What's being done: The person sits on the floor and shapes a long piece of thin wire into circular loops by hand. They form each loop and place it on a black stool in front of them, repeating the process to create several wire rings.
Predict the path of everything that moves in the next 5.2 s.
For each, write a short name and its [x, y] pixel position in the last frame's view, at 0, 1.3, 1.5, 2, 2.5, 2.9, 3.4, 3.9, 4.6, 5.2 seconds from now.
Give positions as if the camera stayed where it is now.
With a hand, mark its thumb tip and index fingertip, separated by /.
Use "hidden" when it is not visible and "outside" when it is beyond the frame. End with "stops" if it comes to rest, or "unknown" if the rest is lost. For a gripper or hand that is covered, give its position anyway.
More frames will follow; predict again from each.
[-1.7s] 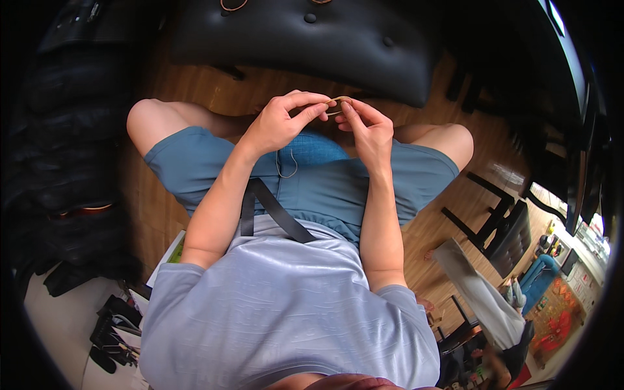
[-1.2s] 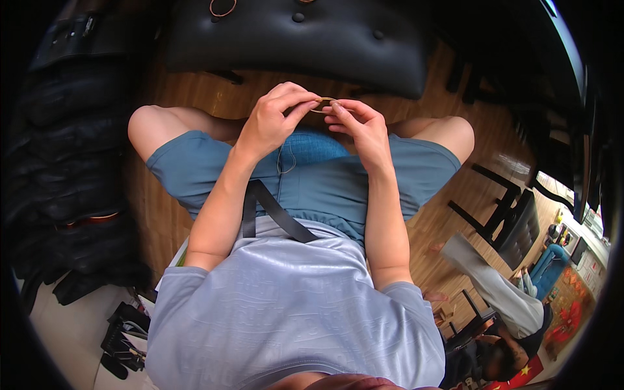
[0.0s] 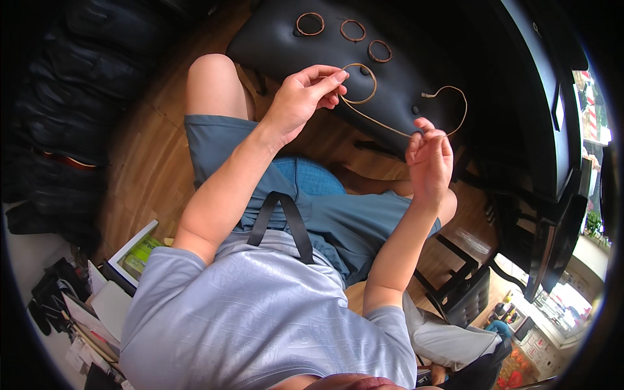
thin golden wire: [369, 99] [362, 121] [363, 126] [358, 134] [363, 136] [362, 131] [363, 129] [365, 130] [368, 134] [363, 134]
left hand: [340, 73]/[346, 76] [356, 100]/[361, 105] [358, 105]/[363, 110] [359, 116]/[357, 118] [357, 119]/[354, 120] [353, 115]/[355, 112] [357, 118]/[355, 115] [357, 123]/[355, 121] [358, 128]/[362, 123] [357, 131]/[363, 124]
right hand: [439, 133]/[426, 133] [378, 127]/[361, 121] [380, 128]/[368, 112] [392, 124]/[381, 115] [425, 124]/[418, 113] [434, 131]/[419, 119] [426, 128]/[417, 113] [418, 127]/[412, 111] [395, 134]/[393, 122] [379, 133]/[376, 125]

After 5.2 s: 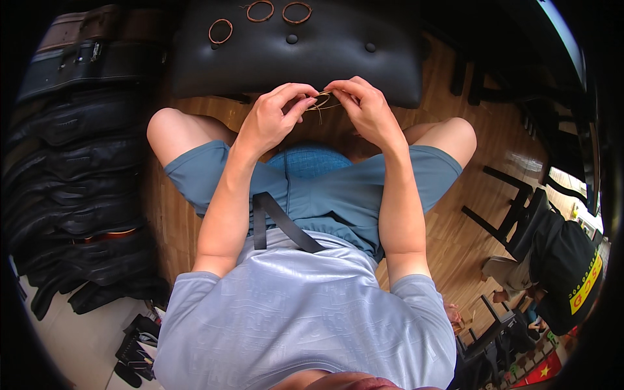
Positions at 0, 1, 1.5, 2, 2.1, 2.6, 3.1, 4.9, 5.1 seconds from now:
left hand: [312, 102]/[316, 92] [306, 92]/[308, 83] [260, 68]/[264, 60] [263, 74]/[266, 63] [265, 89]/[268, 77] [265, 116]/[284, 103] [285, 96]/[289, 84] [318, 121]/[312, 93] [304, 99]/[309, 96]
right hand: [338, 92]/[332, 86] [329, 98]/[329, 98] [328, 98]/[327, 97] [334, 95]/[327, 99] [341, 91]/[331, 96] [336, 92]/[330, 95] [332, 96]/[325, 99] [332, 88]/[329, 86] [327, 93]/[323, 91]

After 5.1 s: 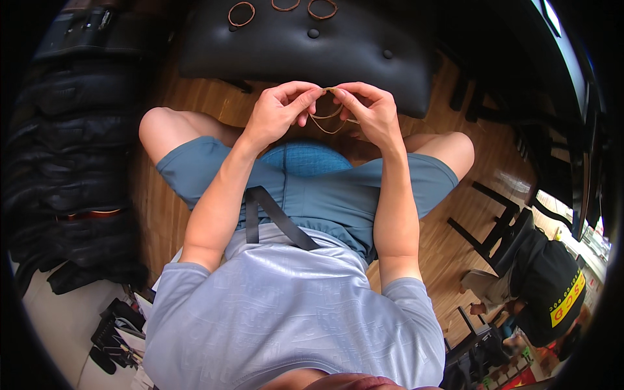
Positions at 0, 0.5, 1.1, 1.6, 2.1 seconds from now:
thin golden wire: [327, 106] [306, 91] [317, 89] [321, 94] [320, 96]
left hand: [315, 94]/[320, 91] [322, 109]/[306, 74] [327, 121]/[312, 68] [304, 79]/[319, 83] [303, 77]/[317, 85]
right hand: [339, 91]/[334, 88] [343, 99]/[336, 96] [329, 99]/[328, 83] [330, 92]/[329, 81] [329, 99]/[327, 92]

